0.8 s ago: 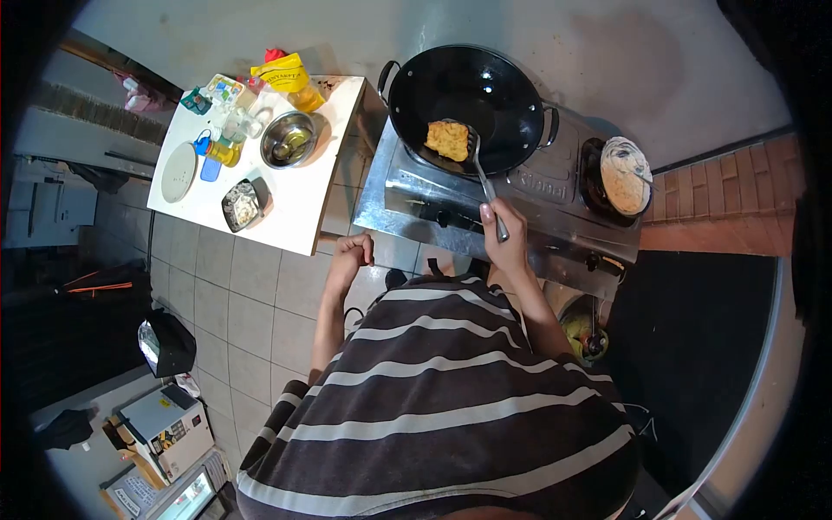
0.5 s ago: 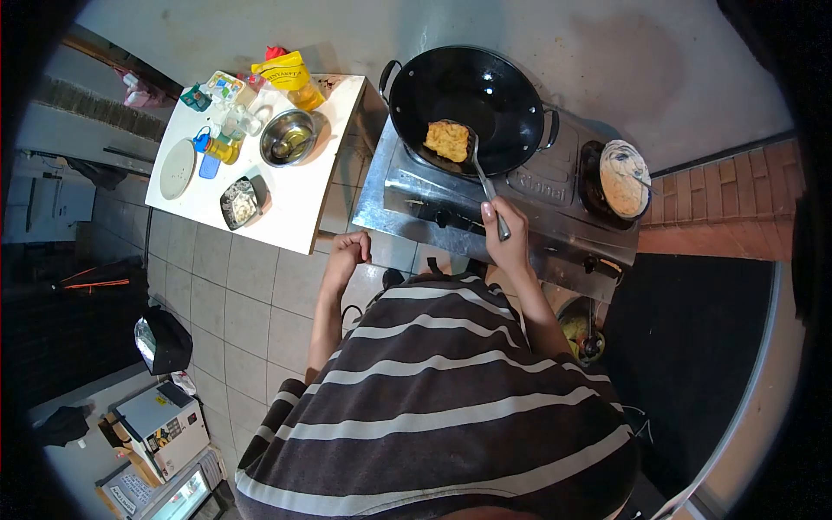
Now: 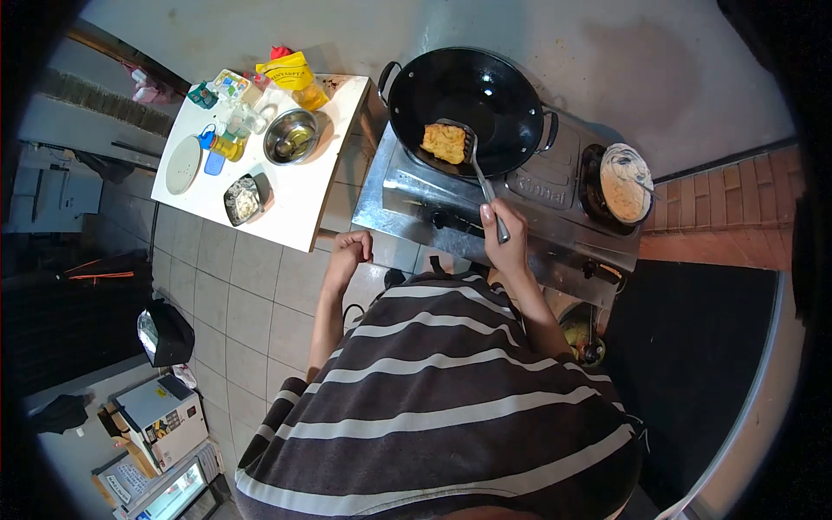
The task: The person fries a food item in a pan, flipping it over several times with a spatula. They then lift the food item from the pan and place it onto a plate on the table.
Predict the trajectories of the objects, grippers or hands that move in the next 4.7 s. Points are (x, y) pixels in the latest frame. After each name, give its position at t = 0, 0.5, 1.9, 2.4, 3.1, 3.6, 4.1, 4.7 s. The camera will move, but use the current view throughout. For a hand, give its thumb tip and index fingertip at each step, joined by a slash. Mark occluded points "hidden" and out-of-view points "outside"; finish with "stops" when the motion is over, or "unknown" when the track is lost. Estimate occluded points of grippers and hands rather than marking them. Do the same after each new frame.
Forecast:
slotted spatula: (480, 175) (486, 176) (478, 169) (471, 161) (473, 158) (482, 152) (436, 149) (303, 183)
golden fried patty: (443, 143) (444, 143) (444, 141) (440, 136) (432, 132) (434, 124) (397, 119) (287, 172)
left hand: (363, 248)/(363, 254) (373, 255)/(375, 261) (360, 247)/(362, 252) (350, 243)/(350, 249) (348, 242)/(350, 247) (351, 243)/(349, 249) (317, 257)/(318, 264) (266, 285)/(266, 289)
right hand: (484, 204)/(490, 212) (491, 206)/(497, 211) (481, 200)/(488, 208) (475, 188)/(484, 199) (495, 157)/(494, 177) (518, 144)/(516, 164) (487, 143)/(488, 168) (339, 159)/(351, 182)

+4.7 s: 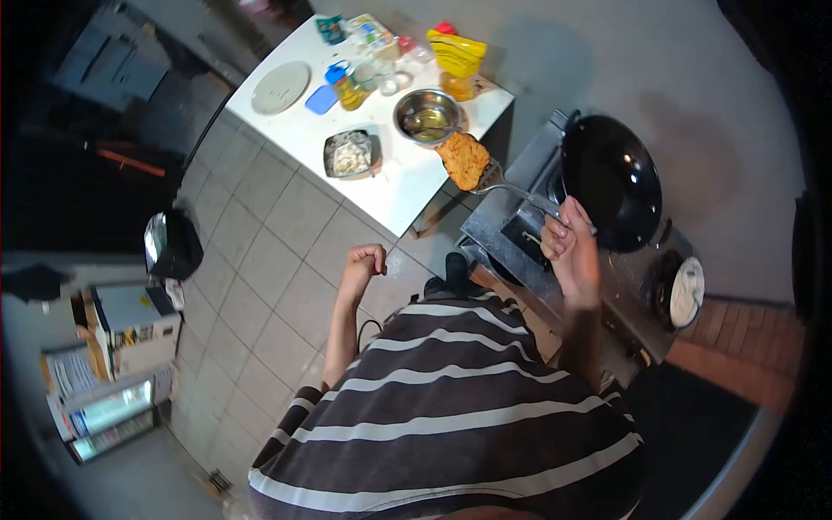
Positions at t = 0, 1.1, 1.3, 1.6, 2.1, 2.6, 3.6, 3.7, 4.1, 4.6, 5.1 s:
slotted spatula: (517, 192) (332, 100) (302, 91) (283, 76) (282, 64) (273, 51) (327, 60) (365, 74) (569, 273) (622, 298) (579, 245)
golden fried patty: (463, 160) (320, 114) (297, 106) (283, 88) (285, 73) (278, 80) stops
left hand: (375, 260)/(376, 266) (255, 144)/(262, 144) (259, 135)/(265, 134) (272, 148)/(279, 148) (251, 166)/(258, 165) (255, 164)/(261, 163) (294, 147)/(297, 158) (313, 154)/(313, 167) (442, 243)/(429, 256) (497, 258)/(481, 267) (471, 262)/(460, 274)
right hand: (572, 195)/(570, 220) (364, 88)/(368, 105) (322, 79)/(326, 93) (299, 67)/(301, 76) (286, 57)/(287, 64) (270, 53)/(275, 57) (348, 71)/(351, 93) (392, 99)/(390, 125) (584, 340)/(563, 343) (621, 351)/(606, 352) (586, 300)/(577, 302)

